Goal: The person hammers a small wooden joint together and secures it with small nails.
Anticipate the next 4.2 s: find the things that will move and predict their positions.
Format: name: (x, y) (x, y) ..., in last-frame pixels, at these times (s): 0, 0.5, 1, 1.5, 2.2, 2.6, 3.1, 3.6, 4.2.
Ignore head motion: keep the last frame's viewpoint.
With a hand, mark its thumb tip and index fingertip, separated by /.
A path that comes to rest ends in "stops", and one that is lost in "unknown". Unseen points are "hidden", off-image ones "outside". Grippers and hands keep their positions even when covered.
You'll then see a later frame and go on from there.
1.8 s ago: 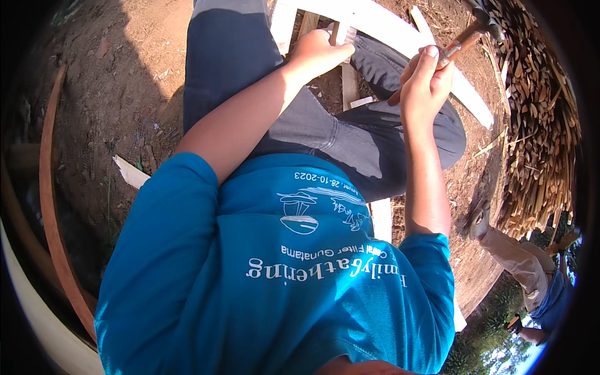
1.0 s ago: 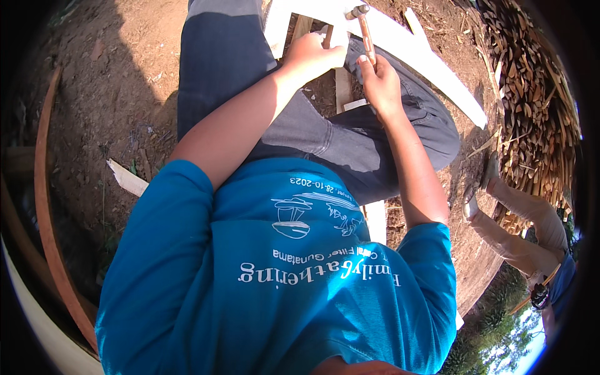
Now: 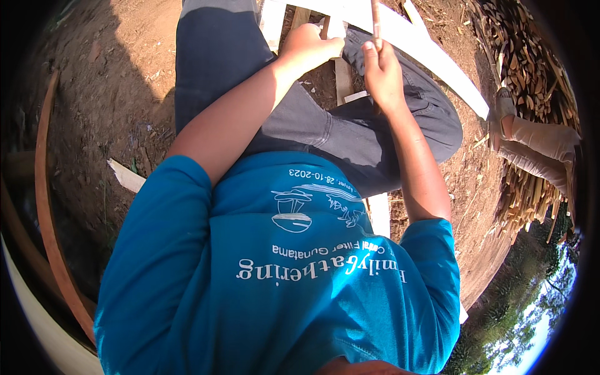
wooden-handled hammer: (377, 33) (428, 25) (487, 67) (484, 72) (473, 74) (473, 77) (471, 71) (461, 68) (512, 105)
wooden frame with long curved plank: (333, 6) (333, 6) outside outside outside (354, 7) (338, 6) (321, 5) (316, 9)
left hand: (336, 42)/(326, 43) (330, 42)/(321, 48) (319, 16)/(327, 34) (315, 9)/(331, 32) outside (337, 24)/(327, 13) (333, 13)/(319, 5) outside outside
right hand: (390, 41)/(388, 44) (402, 26)/(392, 28) (477, 62)/(466, 58) (477, 72)/(467, 65) (475, 73)/(464, 62) (474, 74)/(463, 66) (472, 68)/(460, 60) (473, 55)/(460, 50) (537, 100)/(529, 90)

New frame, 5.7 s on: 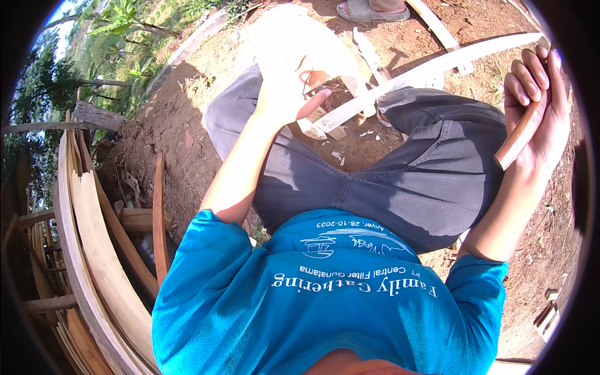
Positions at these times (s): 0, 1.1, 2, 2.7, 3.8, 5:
wooden-handled hammer: (540, 98) (487, 58) (491, 39) (507, 59) (517, 107) (512, 88)
wooden frame with long curved plank: (323, 70) (311, 71) (321, 69) stops
short pale wood strip with broken end: hidden hidden (237, 240) (188, 191) (286, 79) (276, 81)
left hand: (315, 79)/(308, 61) (243, 44)/(247, 41) (236, 235)/(231, 224) (195, 189)/(190, 193) (285, 81)/(279, 73) (289, 106)/(278, 85)

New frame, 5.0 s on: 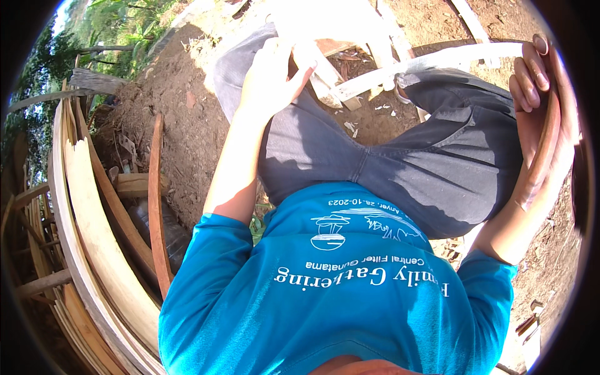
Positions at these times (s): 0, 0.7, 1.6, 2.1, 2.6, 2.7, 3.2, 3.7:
wooden-handled hammer: (553, 103) (553, 104) (552, 104) (551, 100) (545, 109) (542, 116) (547, 73) (541, 67)
short pale wood strip with broken end: (300, 36) (297, 32) (303, 55) (298, 65) (304, 54) (313, 51) (312, 50) (301, 47)
left hand: (310, 66)/(299, 42) (306, 44)/(299, 34) (296, 55)/(275, 43) (284, 60)/(287, 53) (298, 57)/(300, 53) (298, 54)/(300, 48) (315, 47)/(292, 43) (307, 53)/(290, 39)

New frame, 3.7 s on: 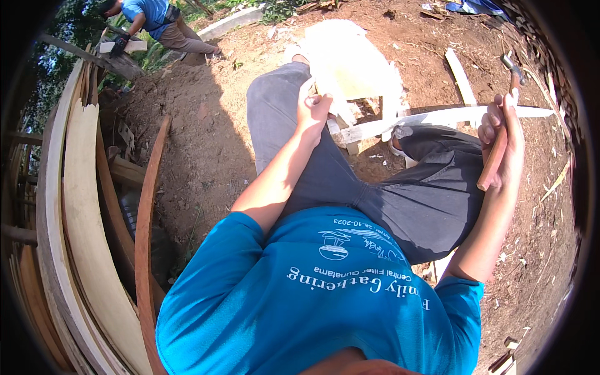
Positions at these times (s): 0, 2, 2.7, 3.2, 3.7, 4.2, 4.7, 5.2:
wooden-handled hammer: (508, 117) (426, 67) (330, 61) (331, 61) (330, 61) (336, 60) (336, 63) (336, 70)
short pale wood strip with broken end: (330, 89) (335, 97) (346, 97) (351, 94) (351, 95) (357, 94) (355, 97) (345, 101)
small nail: hidden hidden hidden hidden hidden hidden (239, 182) (220, 160)
left hand: (331, 95)/(319, 81) (235, 86)/(242, 80) (221, 171)/(223, 167) (235, 186)/(233, 180) (240, 183)/(237, 178) (240, 184)/(236, 183) (238, 189)/(234, 189) (212, 165)/(213, 160)
right hand: (506, 98)/(494, 96) (417, 81)/(414, 79) (330, 87)/(330, 73) (332, 78)/(333, 70) (332, 71)/(329, 58) (337, 71)/(338, 61) (334, 72)/(336, 59) (323, 73)/(330, 58)

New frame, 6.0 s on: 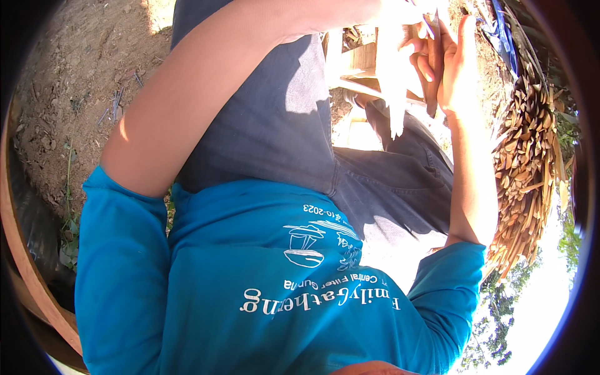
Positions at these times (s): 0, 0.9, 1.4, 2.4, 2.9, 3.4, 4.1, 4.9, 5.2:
wooden-handled hammer: (434, 42) (417, 31) (426, 45) (428, 46) (429, 44) (431, 45) (431, 45) (507, 122) (520, 134)
short pale wood strip with broken end: (392, 73) (398, 75) (399, 82) (404, 86) (403, 87) (405, 87) (403, 86) (396, 68) (393, 64)
left hand: outside outside (386, 12)/(401, 9) (407, 31)/(418, 18) (408, 34)/(413, 29) (411, 34)/(420, 33) (415, 40)/(421, 35) (391, 28)/(398, 21) (388, 27)/(394, 21)
right hand: (468, 23)/(412, 17) (391, 57)/(400, 16) (397, 60)/(395, 15) (393, 59)/(384, 1) (399, 64)/outside (400, 59)/outside (397, 61)/(388, 7) (499, 134)/(509, 103) (506, 144)/(521, 113)

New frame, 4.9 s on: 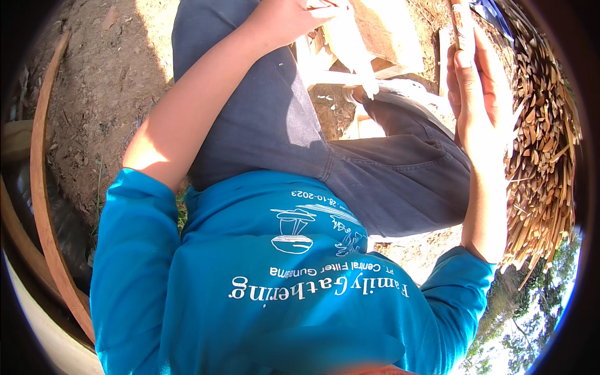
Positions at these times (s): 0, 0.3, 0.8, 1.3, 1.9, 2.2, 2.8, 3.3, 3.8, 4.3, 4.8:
wooden-handled hammer: (463, 39) (479, 41) (420, 46) (435, 39) (438, 48) (478, 42) (455, 40) (437, 48) (414, 48) (511, 43) (408, 55)
left hand: (331, 11)/(338, 4) (331, 11)/(336, 6) (327, 15)/(330, 13) (324, 14)/(330, 16) (321, 1)/outside outside outside outside outside outside outside
right hand: (458, 53)/(458, 22) (467, 56)/(471, 22) (432, 57)/(433, 24) (436, 55)/(442, 22) (437, 66)/(441, 34) (463, 55)/(466, 23) (452, 60)/(455, 31) (436, 69)/(437, 38) (418, 72)/(420, 43) (500, 57)/(510, 26) (417, 81)/(418, 52)

